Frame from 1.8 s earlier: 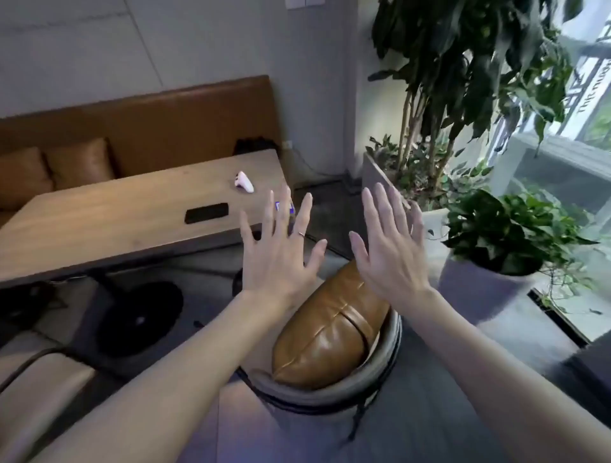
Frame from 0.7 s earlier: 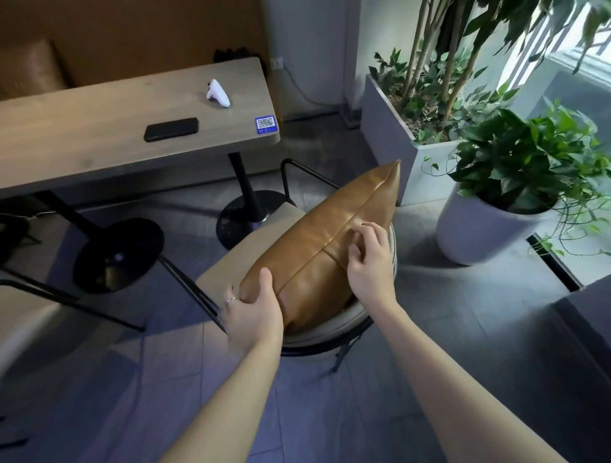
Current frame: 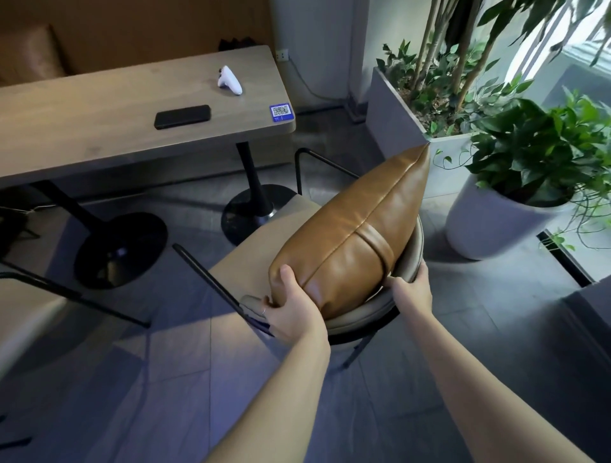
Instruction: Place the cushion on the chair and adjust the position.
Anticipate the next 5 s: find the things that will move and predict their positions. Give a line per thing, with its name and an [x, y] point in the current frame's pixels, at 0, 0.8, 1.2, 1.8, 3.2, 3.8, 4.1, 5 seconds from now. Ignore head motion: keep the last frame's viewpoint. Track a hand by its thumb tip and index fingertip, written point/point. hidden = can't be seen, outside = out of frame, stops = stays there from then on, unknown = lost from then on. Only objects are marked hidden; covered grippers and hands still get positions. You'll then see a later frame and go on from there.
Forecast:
brown leather cushion: [348, 237] [293, 245] [249, 239] [220, 227] [211, 215] [197, 210] [194, 215] [206, 205]
grey chair with black metal frame: [305, 279] [260, 280] [228, 272] [212, 264] [237, 251] [237, 254] stops
left hand: [280, 268]/[268, 294] [192, 264]/[186, 287] [140, 239]/[141, 262] [112, 210]/[108, 230] [226, 165]/[201, 135] [298, 184]/[285, 158] [292, 186]/[281, 163] [247, 207]/[247, 196]
right hand: [385, 281]/[414, 256] [314, 293]/[359, 281] [256, 285]/[307, 283] [215, 273]/[265, 271] [274, 229]/[309, 220] [279, 216]/[298, 211] [276, 220]/[298, 213] [277, 223]/[283, 219]

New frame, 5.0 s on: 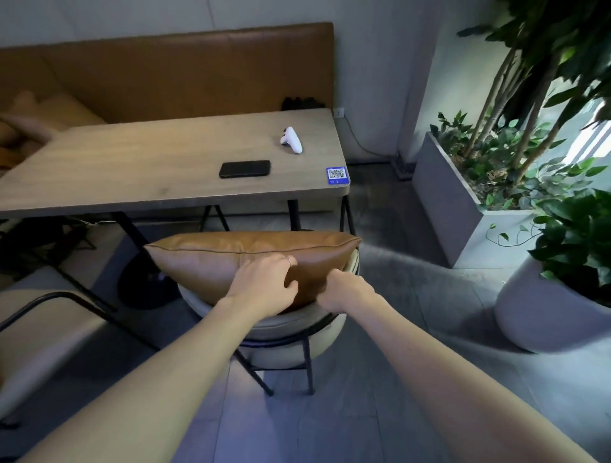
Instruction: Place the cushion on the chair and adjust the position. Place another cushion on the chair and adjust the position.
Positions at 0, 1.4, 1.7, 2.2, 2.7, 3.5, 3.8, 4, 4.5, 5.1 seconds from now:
brown leather cushion: [253, 260] [232, 266] stops
grey chair with black metal frame: [272, 310] [233, 291] stops
tan leather cushion: hidden outside outside outside outside outside outside outside outside [4, 335]
grey chair with black metal frame: [43, 329] [43, 329] [43, 329] [43, 329] [43, 329] [53, 346] [54, 343] [56, 344] [88, 344] [101, 342]

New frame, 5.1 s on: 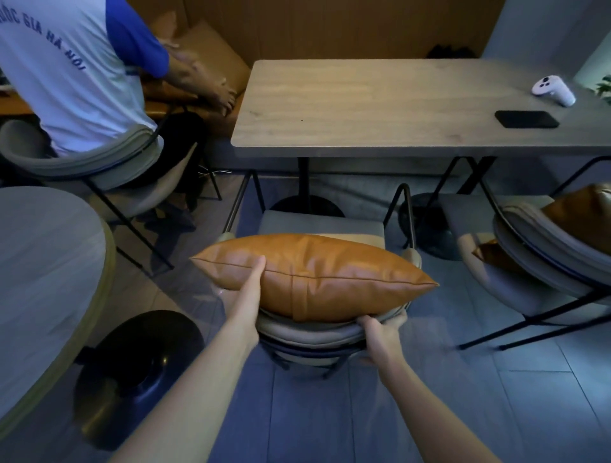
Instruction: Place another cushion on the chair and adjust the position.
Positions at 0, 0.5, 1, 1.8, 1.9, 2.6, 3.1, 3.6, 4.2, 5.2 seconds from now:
tan leather cushion: [313, 277] [334, 261] [341, 257] [330, 262] [332, 260] [324, 246] [331, 239] [337, 251] [346, 243] [338, 248]
grey chair with black metal frame: [320, 291] [329, 285] [332, 281] [319, 283] [319, 283] [312, 273] [320, 266] [324, 272] [330, 268] [323, 271]
left hand: [265, 255]/[222, 278] [294, 235]/[259, 269] [301, 240]/[262, 266] [252, 250]/[235, 266] [254, 245]/[239, 260] [249, 232]/[232, 248] [249, 224]/[236, 236] [254, 234]/[239, 250] [266, 228]/[250, 248] [260, 239]/[245, 249]
right hand: [359, 317]/[397, 307] [385, 289]/[410, 283] [390, 290]/[427, 273] [328, 308]/[370, 298] [329, 304]/[370, 298] [302, 306]/[311, 297] [271, 288]/[280, 271] [271, 301]/[279, 284] [287, 295]/[294, 275] [274, 300]/[287, 288]

